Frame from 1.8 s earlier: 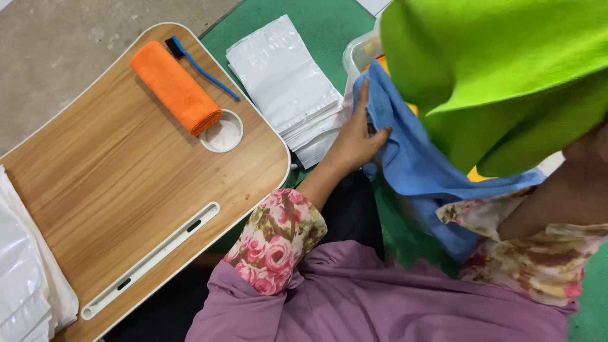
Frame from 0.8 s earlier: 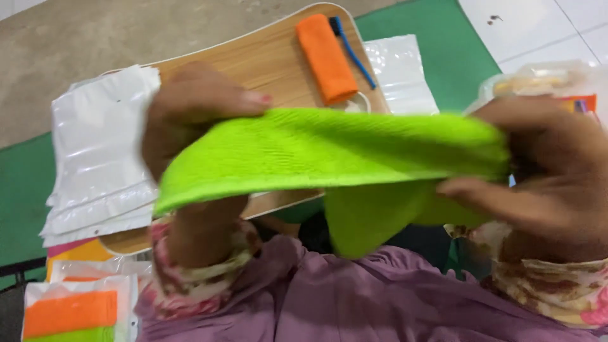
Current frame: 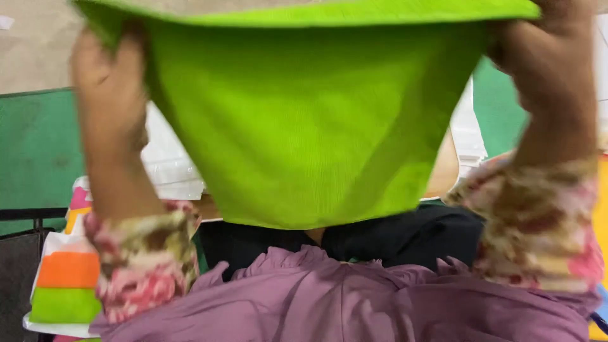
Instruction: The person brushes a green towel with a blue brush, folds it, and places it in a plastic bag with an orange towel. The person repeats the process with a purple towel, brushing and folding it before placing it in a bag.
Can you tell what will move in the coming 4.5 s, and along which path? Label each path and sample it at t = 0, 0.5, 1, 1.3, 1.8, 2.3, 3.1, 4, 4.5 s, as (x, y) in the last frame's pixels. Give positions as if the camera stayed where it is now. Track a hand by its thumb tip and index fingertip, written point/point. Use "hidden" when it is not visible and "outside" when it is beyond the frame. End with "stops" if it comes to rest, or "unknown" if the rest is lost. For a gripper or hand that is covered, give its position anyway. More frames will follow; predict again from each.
green microfiber towel: (313, 109) (300, 113) (297, 116) (295, 114) (294, 117) (291, 114) (311, 119) stops
blue brush: (422, 63) (418, 60) (426, 50) (411, 47) (439, 46) (398, 143) (363, 159) (371, 169) (444, 169)
folded orange towel: (397, 67) (397, 67) (397, 67) (392, 68) (412, 62) (384, 76) stops
left hand: (132, 28)/(126, 10) (272, 133)/(264, 106) (319, 184)/(311, 154) (325, 188)/(317, 155) (326, 186)/(317, 154) (327, 186)/(319, 154) (292, 189)/(273, 151) (292, 193)/(267, 150) (290, 195)/(266, 151)
right hand: (498, 37)/(504, 15) (430, 76)/(431, 66) (433, 69)/(433, 69) (402, 64)/(417, 54) (426, 57)/(443, 49) (404, 161)/(413, 159) (386, 185)/(380, 170) (401, 208)/(394, 197) (461, 205)/(456, 191)

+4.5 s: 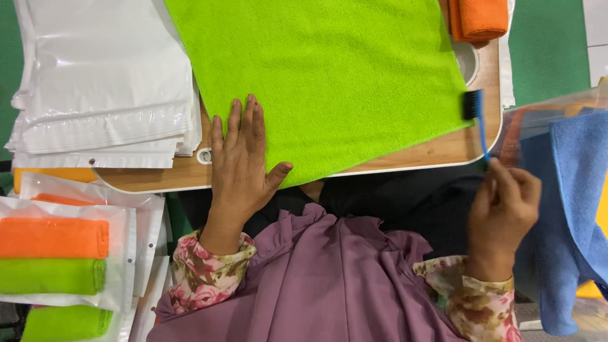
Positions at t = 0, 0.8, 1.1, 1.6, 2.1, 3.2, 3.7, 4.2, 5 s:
green microfiber towel: (318, 62) (315, 53) (316, 53) (308, 54) (295, 57) (303, 49) (306, 51) (316, 56) (323, 58)
blue brush: (481, 131) (466, 85) (291, 129) (380, 38) outside (249, 6) (298, 47) (489, 92) (487, 114)
left hand: (291, 168)/(258, 107) (286, 169)/(249, 102) (280, 149)/(247, 73) (250, 128)/(215, 65) (245, 132)/(213, 66) (242, 131)/(213, 67) (254, 127)/(226, 68) (275, 126)/(251, 74) (232, 33)/outside
right hand: (494, 176)/(494, 161) (471, 130)/(476, 111) (331, 156)/(316, 144) (414, 93)/(399, 67) (420, 45)/(415, 20) (291, 52)/(290, 32) (352, 87)/(330, 66) (507, 141)/(502, 118) (467, 142)/(486, 121)

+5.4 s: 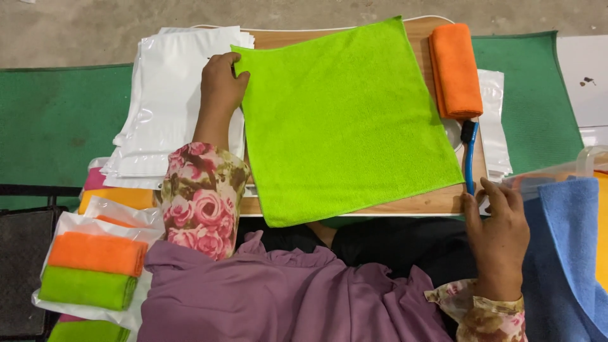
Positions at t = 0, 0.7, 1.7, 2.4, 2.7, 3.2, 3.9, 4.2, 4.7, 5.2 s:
green microfiber towel: (347, 123) (365, 145) (355, 47) (346, 122) stops
blue brush: (469, 157) (469, 157) (469, 157) (469, 157) (467, 162) (404, 165) (439, 157) (304, 181) (388, 162) (449, 173)
left hand: (244, 71)/(238, 55) (293, 131)/(310, 124) (206, 12)/outside (267, 214)/(274, 208) (289, 218)/(278, 207) (298, 196)/(279, 157) (297, 196)/(273, 152) stops
right hand: (467, 195)/(483, 180) (429, 124)/(448, 86) (524, 11)/(531, 6) (465, 184)/(457, 166) (471, 197)/(477, 173) (429, 204)/(422, 186) (453, 200)/(446, 174) (331, 215)/(319, 200) (416, 209)/(405, 193) (467, 216)/(462, 196)

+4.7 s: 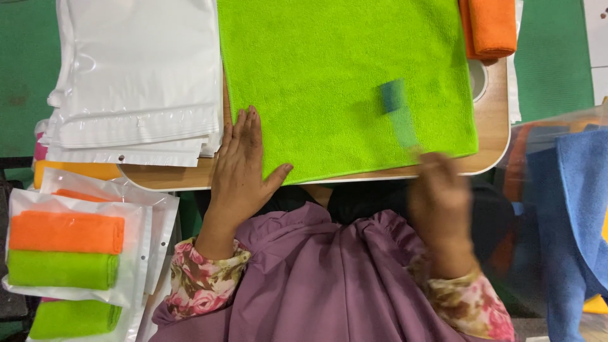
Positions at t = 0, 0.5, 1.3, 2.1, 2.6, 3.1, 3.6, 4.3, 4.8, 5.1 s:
green microfiber towel: (347, 74) (345, 74) (344, 68) (342, 68) (341, 69) (349, 74) (350, 60) (345, 161) (348, 111) (350, 112)
blue brush: (402, 122) (471, 132) (434, 106) (317, 84) (463, 86) (503, 107) (517, 141) stops
right hand: (428, 174)/(417, 156) (483, 179)/(480, 156) (451, 163)/(440, 136) (359, 134)/(336, 114) (479, 142)/(474, 109) (490, 139)/(501, 118) (404, 166)/(417, 140) (517, 290)/(519, 258) (472, 83)/(467, 73) (454, 78)/(453, 72)

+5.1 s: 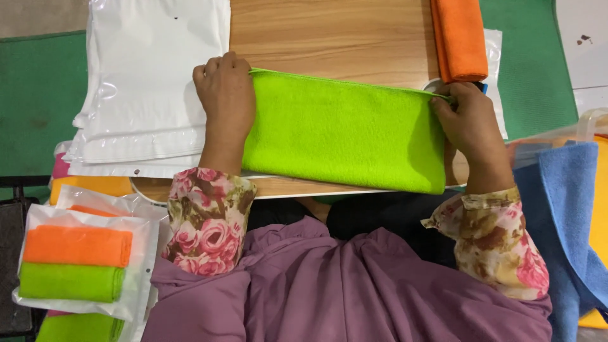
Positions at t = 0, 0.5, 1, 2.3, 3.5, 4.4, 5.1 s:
green microfiber towel: (344, 131) (345, 131) (377, 105) (337, 103) (355, 111) stops
left hand: (234, 78)/(243, 75) (232, 78)/(244, 70) (205, 112)/(211, 95) (269, 161)/(271, 149) (299, 133)/(299, 92) (310, 148)/(312, 121) (368, 164)/(368, 132)
right hand: (436, 101)/(436, 95) (449, 102)/(450, 95) (555, 91)/(581, 78) (335, 139)/(339, 95) (399, 126)/(389, 110) (350, 171)/(369, 134) (389, 140)/(391, 121)

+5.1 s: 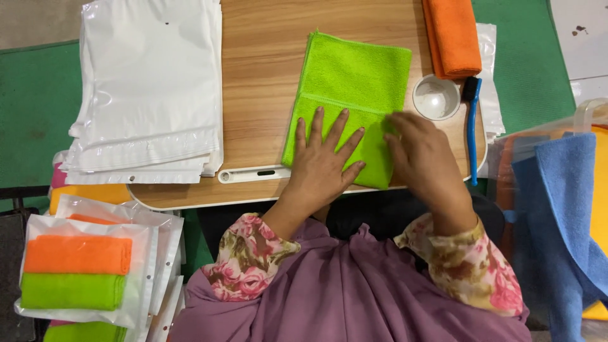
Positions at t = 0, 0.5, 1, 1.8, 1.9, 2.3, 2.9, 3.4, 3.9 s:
green microfiber towel: (350, 106) (348, 108) (342, 131) (345, 135) (346, 134) (347, 135) (350, 135) (355, 123) (351, 133)
left hand: (363, 162)/(362, 130) (363, 163)/(362, 130) (322, 158)/(317, 153) (285, 142)/(287, 127) (297, 144)/(310, 127) (334, 191)/(333, 133) (308, 164)/(308, 143) (312, 115)/(305, 102) (307, 129)/(312, 99)
right hand: (383, 137)/(385, 117) (393, 67)/(429, 28) (388, 138)/(378, 130) (382, 162)/(381, 158) (378, 166)/(382, 159) (368, 188)/(370, 166) (405, 155)/(398, 146) (395, 111)/(406, 106) (399, 138)/(402, 120)

